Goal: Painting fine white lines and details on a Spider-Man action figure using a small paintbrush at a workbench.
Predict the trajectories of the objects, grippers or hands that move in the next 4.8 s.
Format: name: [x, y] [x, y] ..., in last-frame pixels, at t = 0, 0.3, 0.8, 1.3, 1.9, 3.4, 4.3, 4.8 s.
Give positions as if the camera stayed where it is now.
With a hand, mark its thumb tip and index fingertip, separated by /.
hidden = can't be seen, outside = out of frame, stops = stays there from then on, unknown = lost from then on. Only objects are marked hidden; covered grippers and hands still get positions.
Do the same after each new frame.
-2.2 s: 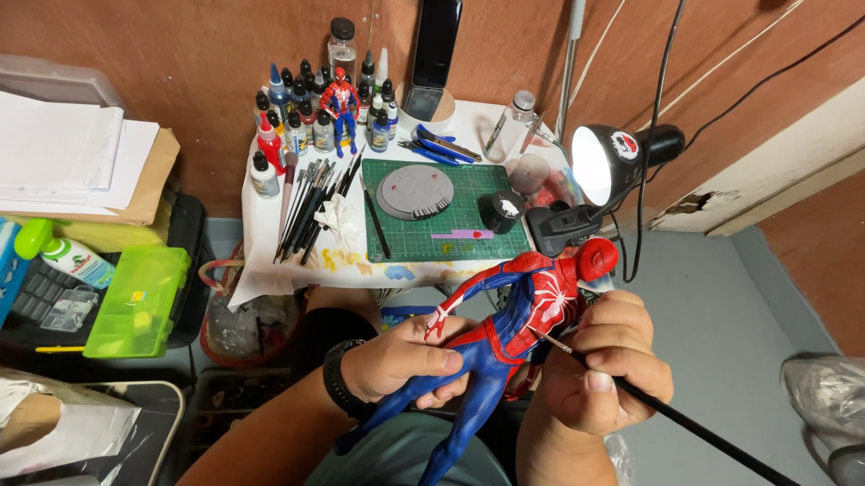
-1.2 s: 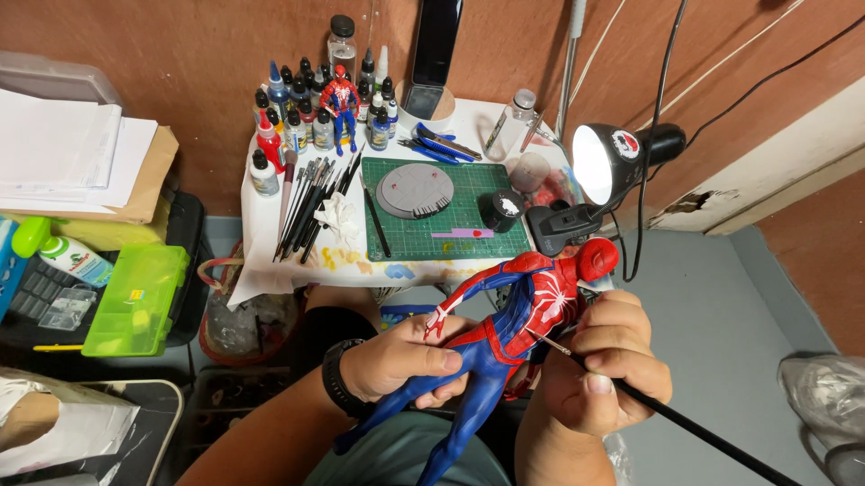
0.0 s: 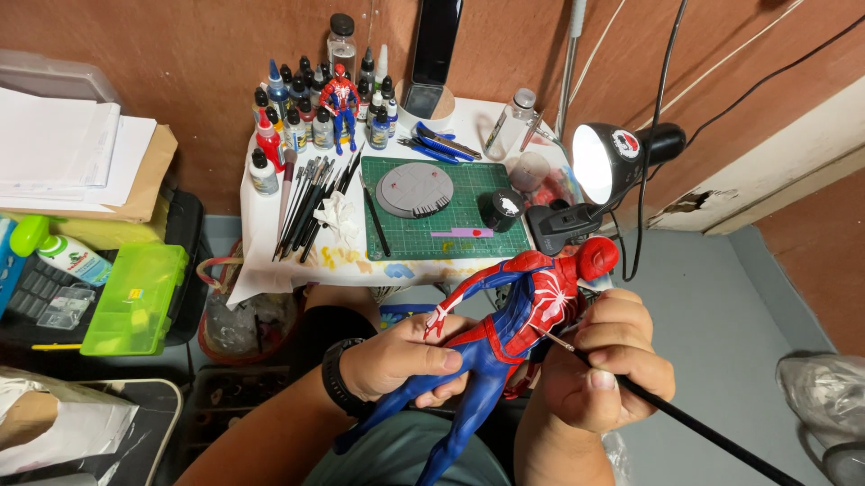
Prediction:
large Spider-Man action figure: [503, 343] [503, 343] [501, 342] [455, 288] [435, 270] [474, 293] [482, 300] [460, 324]
thin black paintbrush: [668, 408] [668, 407] [671, 405] [671, 366] [570, 230] [645, 361] [642, 378] [704, 367]
left hand: [460, 361]/[494, 348] [461, 361]/[497, 348] [458, 360]/[495, 346] [430, 319]/[466, 289] [422, 296]/[439, 276] [457, 324]/[476, 293] [468, 338]/[469, 315] [442, 348]/[463, 321]
right hand: [598, 372]/[597, 363] [599, 373]/[598, 364] [607, 366]/[604, 358] [637, 338]/[638, 332] [546, 220]/[544, 215] [603, 334]/[615, 323] [592, 349]/[595, 341] [649, 346]/[653, 338]

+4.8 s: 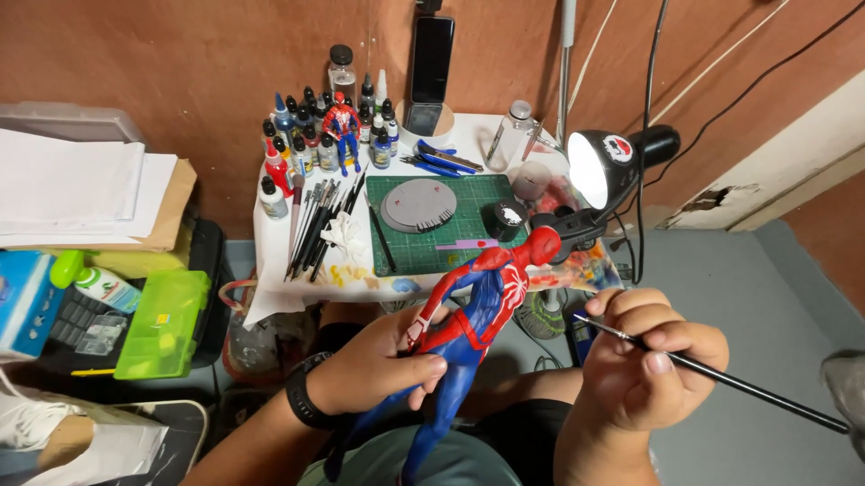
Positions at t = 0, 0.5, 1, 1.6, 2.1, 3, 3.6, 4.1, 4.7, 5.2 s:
large Spider-Man action figure: [464, 337] [436, 255] [440, 269] [530, 219] [515, 210] [434, 344] [432, 342] [444, 284] [443, 274] [438, 262]
thin black paintbrush: [708, 373] [593, 409] [510, 315] [532, 312] [551, 310] [535, 324] [509, 328] [481, 275] [518, 315] [545, 344]
left hand: [446, 363]/[468, 334] [448, 303]/[440, 257] [482, 321]/[440, 249] [531, 339]/[525, 260] [528, 335]/[520, 262] [322, 256]/[360, 255] [429, 305]/[437, 259] [451, 283]/[443, 266] [456, 259]/[456, 239] [424, 225]/[428, 203]
right hand: [651, 353]/[655, 345] [584, 345]/[566, 324] [480, 293]/[498, 292] [514, 275]/[531, 255] [511, 281]/[530, 264] [503, 310]/[502, 309] [477, 302]/[469, 303] [471, 259]/[467, 267] [458, 260]/[467, 267] [504, 301]/[544, 296]

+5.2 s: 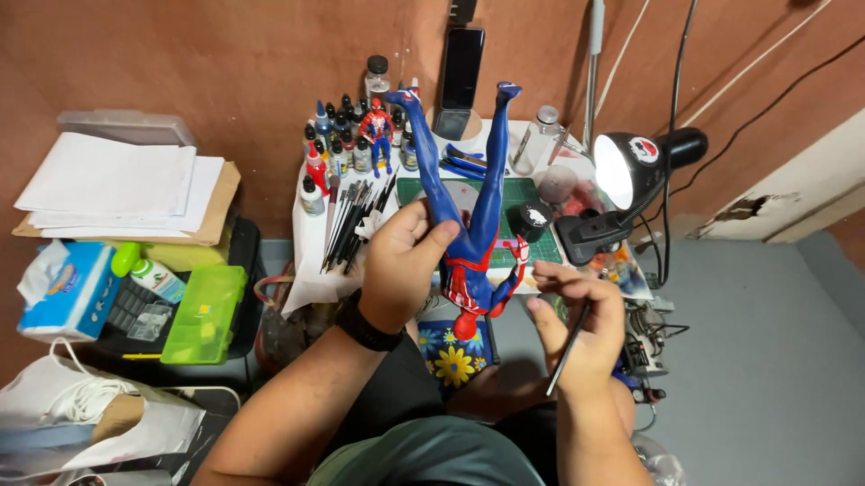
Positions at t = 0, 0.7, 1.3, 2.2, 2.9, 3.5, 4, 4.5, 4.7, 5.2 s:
large Spider-Man action figure: [468, 257] [481, 250] [493, 258] [497, 272] [488, 270] [495, 279] [498, 287] [506, 288] stops
thin black paintbrush: [570, 337] [568, 329] [595, 325] [589, 322] [620, 345] [617, 398] [617, 401] [602, 404] stops
left hand: [456, 220]/[459, 201] [460, 217]/[452, 192] [466, 234]/[454, 189] [482, 283]/[486, 236] [474, 266]/[473, 230] [472, 275]/[494, 242] [475, 281]/[498, 250] [482, 281]/[505, 251] [489, 277]/[506, 250] [488, 276]/[506, 249]
right hand: [531, 295]/[570, 291] [517, 283]/[557, 289] [538, 285]/[575, 288] [540, 291]/[561, 285] [603, 302]/[605, 296] [582, 380]/[598, 367] [585, 391]/[583, 372] [570, 385]/[570, 376] [571, 373]/[571, 367] [565, 372]/[567, 364]

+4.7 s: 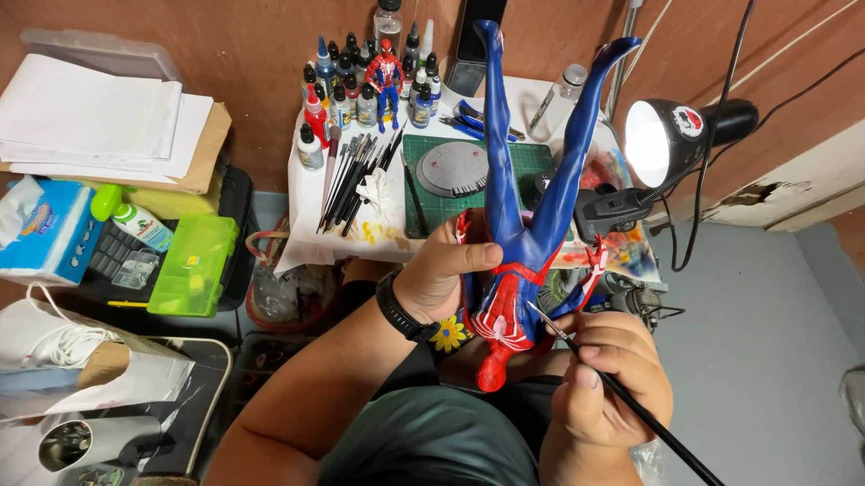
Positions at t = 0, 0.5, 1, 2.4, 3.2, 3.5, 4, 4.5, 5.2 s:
right hand: [585, 363]/[586, 356] [580, 361]/[581, 352] [575, 359]/[576, 350] [568, 352]/[569, 348] [565, 355]/[568, 347] [565, 353]/[569, 348] [567, 355]/[570, 347] stops

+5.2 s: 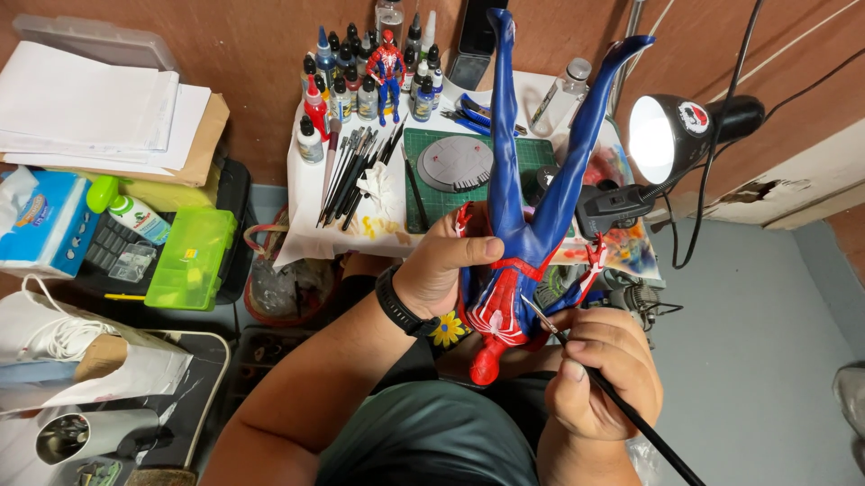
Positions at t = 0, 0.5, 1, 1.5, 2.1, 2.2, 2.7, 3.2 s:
thin black paintbrush: [615, 396] [611, 393] [615, 396] [600, 400] [597, 395] [597, 394] [608, 401] [600, 406]
right hand: [572, 358]/[575, 349] [572, 356]/[574, 347] [571, 359]/[575, 350] [563, 371]/[568, 357] [560, 361]/[566, 353] [559, 360]/[566, 351] [572, 371]/[573, 358] [561, 382]/[568, 367]

